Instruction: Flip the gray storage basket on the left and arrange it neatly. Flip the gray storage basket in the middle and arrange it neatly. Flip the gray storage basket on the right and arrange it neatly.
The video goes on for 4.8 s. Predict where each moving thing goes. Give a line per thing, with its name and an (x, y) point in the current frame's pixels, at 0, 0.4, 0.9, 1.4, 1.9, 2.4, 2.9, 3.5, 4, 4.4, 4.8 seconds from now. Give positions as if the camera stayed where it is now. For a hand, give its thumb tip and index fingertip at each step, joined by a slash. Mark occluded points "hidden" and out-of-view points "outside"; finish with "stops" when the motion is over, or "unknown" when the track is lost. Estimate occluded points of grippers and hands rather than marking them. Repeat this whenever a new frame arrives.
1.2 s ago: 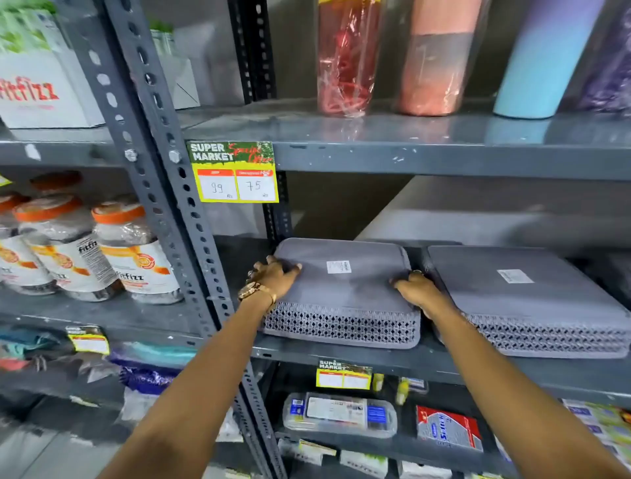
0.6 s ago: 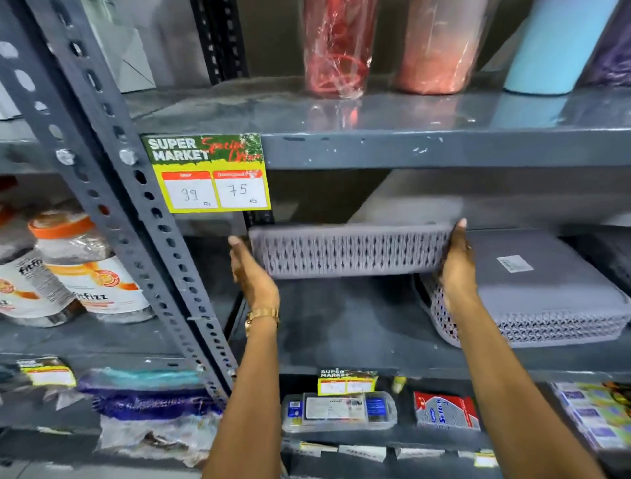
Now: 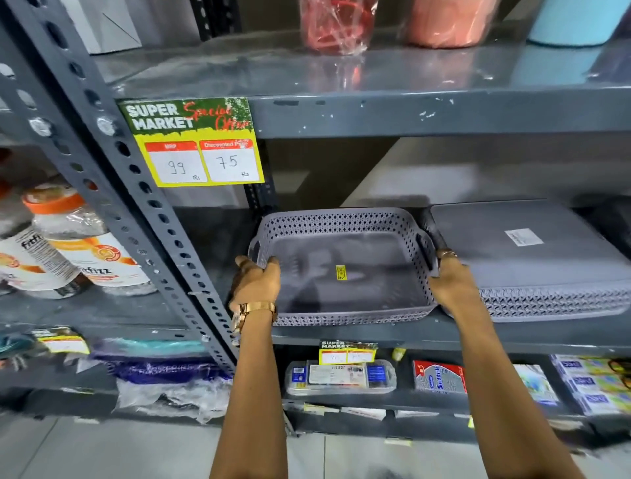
gray perforated storage basket: (342, 269) (304, 265) stops
gray perforated storage basket: (532, 259) (532, 259) (535, 260) (568, 238) (581, 252) (550, 265) stops
gray perforated storage basket: (613, 225) (613, 225) (613, 225) (613, 225) (613, 225) (613, 225) (613, 225) outside outside outside outside
left hand: (273, 258)/(247, 264) (424, 226)/(409, 214) (511, 246)/(465, 237) (545, 196)/(468, 205) (512, 238)/(481, 241) (482, 293)/(462, 264) outside outside outside outside outside
right hand: (441, 279)/(437, 266) (485, 240)/(492, 240) (605, 254)/(619, 244) outside outside outside outside outside outside outside outside

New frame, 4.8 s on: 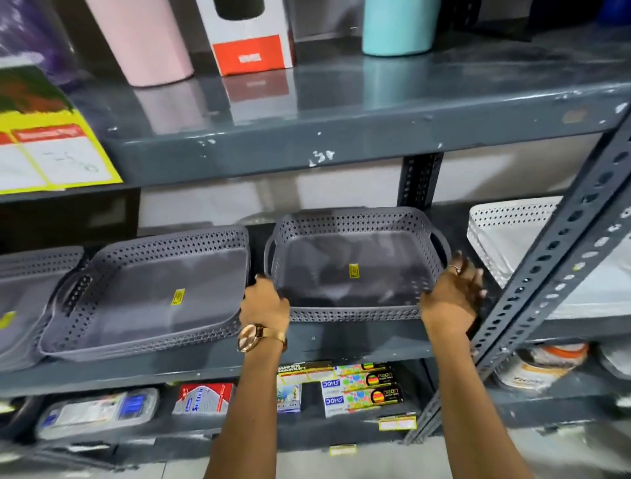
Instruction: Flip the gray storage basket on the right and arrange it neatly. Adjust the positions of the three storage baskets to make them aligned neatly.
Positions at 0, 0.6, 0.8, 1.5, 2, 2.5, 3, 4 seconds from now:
gray perforated storage basket: (25, 306) (25, 306) (25, 306) (58, 293) (64, 281) (51, 305) (58, 304) (61, 299)
gray perforated storage basket: (153, 293) (153, 293) (153, 293) (160, 283) (160, 281) (148, 318) (151, 314) (146, 312)
gray perforated storage basket: (355, 265) (374, 264) (374, 264) (368, 259) (368, 256) (379, 285) stops
left hand: (273, 296)/(267, 289) (103, 321)/(79, 300) (73, 323)/(20, 299) (68, 315)/(65, 297) (74, 309)/(65, 263) (51, 344)/(41, 294) (52, 336)/(40, 290) (50, 323)/(37, 290)
right hand: (428, 294)/(457, 262) (225, 281)/(273, 271) (232, 289)/(266, 290) (242, 283)/(257, 285) (242, 283)/(257, 283) (239, 325)/(258, 321) (243, 321)/(264, 318) (234, 315)/(260, 314)

